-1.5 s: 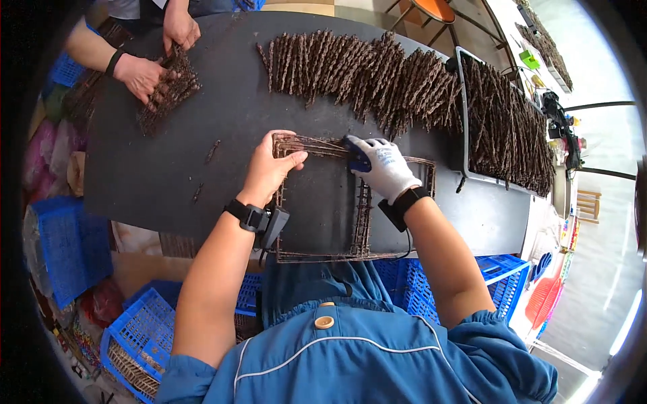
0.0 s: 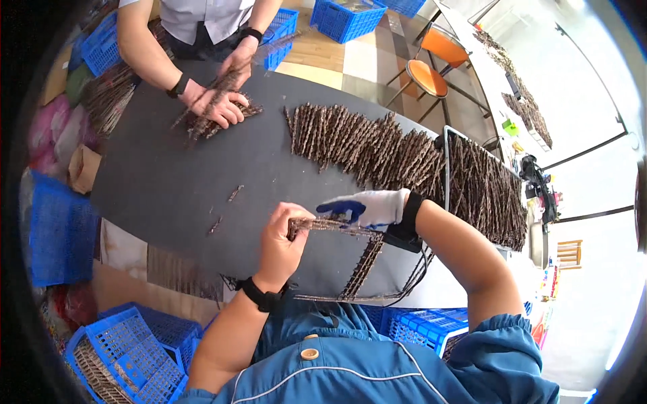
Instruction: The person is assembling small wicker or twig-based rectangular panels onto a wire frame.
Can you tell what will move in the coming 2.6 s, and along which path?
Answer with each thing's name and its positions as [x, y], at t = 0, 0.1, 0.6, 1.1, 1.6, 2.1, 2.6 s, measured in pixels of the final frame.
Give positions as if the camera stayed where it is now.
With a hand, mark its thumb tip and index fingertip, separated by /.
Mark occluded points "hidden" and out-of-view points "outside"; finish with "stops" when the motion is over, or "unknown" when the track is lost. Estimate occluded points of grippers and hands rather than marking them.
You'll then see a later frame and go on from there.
rectangular brown wire frame with twig strips: [358, 265] [357, 266] [360, 266] [358, 268] [361, 271] [356, 282] [263, 321]
left hand: [306, 227]/[307, 220] [309, 231]/[306, 217] [318, 228]/[303, 215] [300, 251]/[291, 236] [298, 251]/[289, 245] [305, 259]/[293, 253] [180, 336]/[195, 335]
right hand: [350, 227]/[325, 212] [353, 230]/[332, 217] [412, 118]/[399, 114] [390, 107]/[382, 103] [374, 111]/[377, 114] [405, 93]/[397, 84] [342, 275]/[334, 232]

